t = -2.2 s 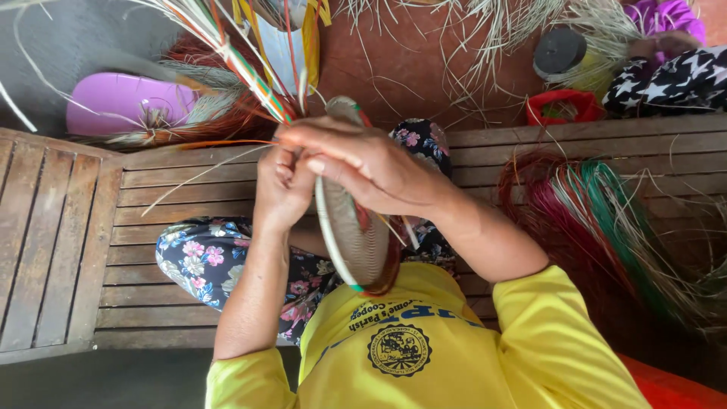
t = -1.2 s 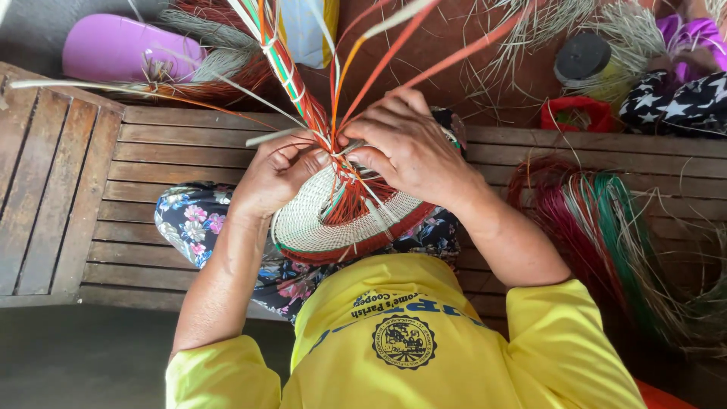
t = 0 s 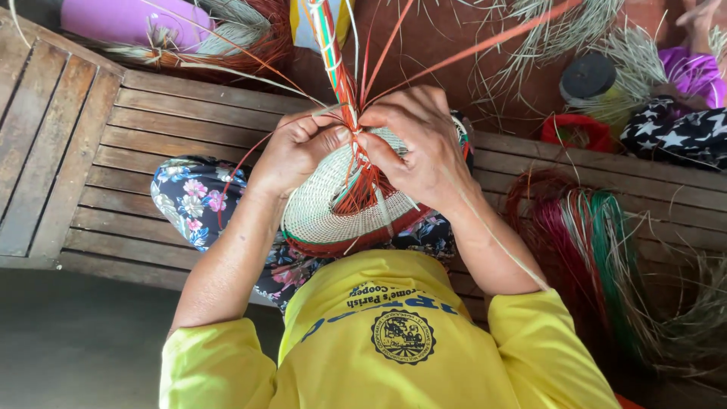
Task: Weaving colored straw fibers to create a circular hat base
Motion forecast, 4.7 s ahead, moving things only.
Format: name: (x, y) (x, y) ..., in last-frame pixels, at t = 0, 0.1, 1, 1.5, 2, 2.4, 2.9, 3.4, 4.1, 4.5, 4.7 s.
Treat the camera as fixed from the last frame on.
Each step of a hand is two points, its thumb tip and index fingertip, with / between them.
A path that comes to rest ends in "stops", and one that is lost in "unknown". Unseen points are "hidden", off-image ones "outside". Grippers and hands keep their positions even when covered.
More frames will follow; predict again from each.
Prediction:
left hand: (353, 128)/(356, 118) (354, 126)/(355, 117) (359, 129)/(367, 137) (361, 125)/(373, 124) (366, 129)/(369, 133) (364, 130)/(373, 129) (372, 136)/(375, 136) (369, 125)/(367, 134) (362, 128)/(365, 128) (353, 126)/(349, 143) (361, 125)/(355, 140)
right hand: (364, 133)/(360, 126) (360, 132)/(358, 131) (376, 161)/(376, 138) (377, 153)/(374, 136) (376, 160)/(373, 135) (372, 149)/(358, 143) (362, 119)/(357, 116) (371, 136)/(359, 133) (368, 142)/(353, 141) (352, 135)/(348, 130) (382, 132)/(364, 120)

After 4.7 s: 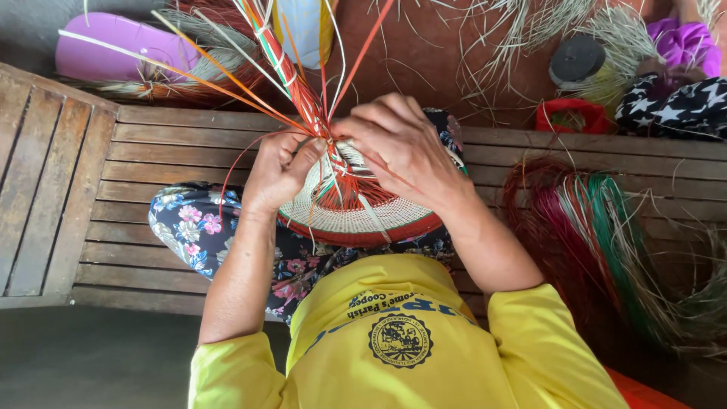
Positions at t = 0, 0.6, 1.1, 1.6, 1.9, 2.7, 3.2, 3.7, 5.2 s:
round woven straw piece with fiber stem: (354, 189) (353, 191) (350, 191) (371, 211) (369, 212) (383, 211) stops
left hand: (335, 138)/(332, 153) (328, 147)/(334, 147) (314, 161)/(314, 149) (323, 160)/(332, 148) (323, 165)/(329, 146) (342, 160)/(343, 135) (337, 158)/(341, 134) (340, 149)/(346, 146) (340, 148)/(349, 129)
right hand: (354, 143)/(334, 134) (335, 180)/(337, 178) (382, 222)/(351, 184) (338, 160)/(335, 148) (344, 145)/(360, 142) (353, 161)/(359, 152) (361, 153)/(362, 162) (361, 149)/(356, 152) (359, 158)/(366, 159)

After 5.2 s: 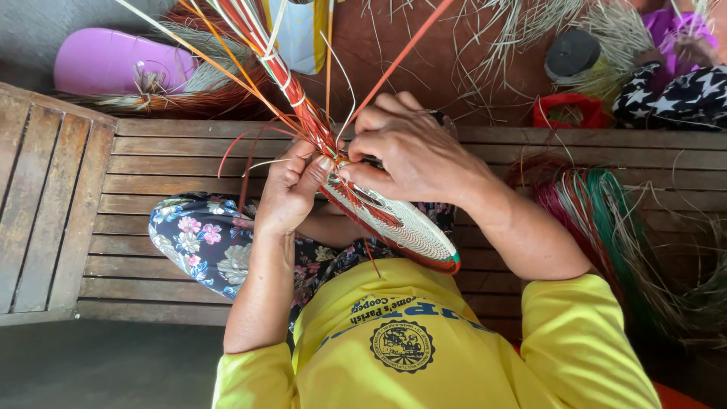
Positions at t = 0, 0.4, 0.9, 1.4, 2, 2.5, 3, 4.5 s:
round woven straw piece with fiber stem: (381, 211) (385, 210) (375, 200) (372, 211) (388, 209) (379, 195) (346, 182) (340, 207)
left hand: (332, 153)/(340, 134) (336, 151)/(341, 135) (321, 137)/(330, 132) (342, 131)/(358, 122) (365, 127)/(375, 121) (361, 123)/(377, 114) (344, 113)/(357, 113) (350, 143)/(358, 129)
right hand: (350, 164)/(358, 164) (350, 157)/(354, 164) (379, 134)/(340, 125) (363, 117)/(352, 101) (347, 134)/(339, 135) (372, 267)/(366, 256) (370, 150)/(364, 117) (352, 147)/(336, 144)

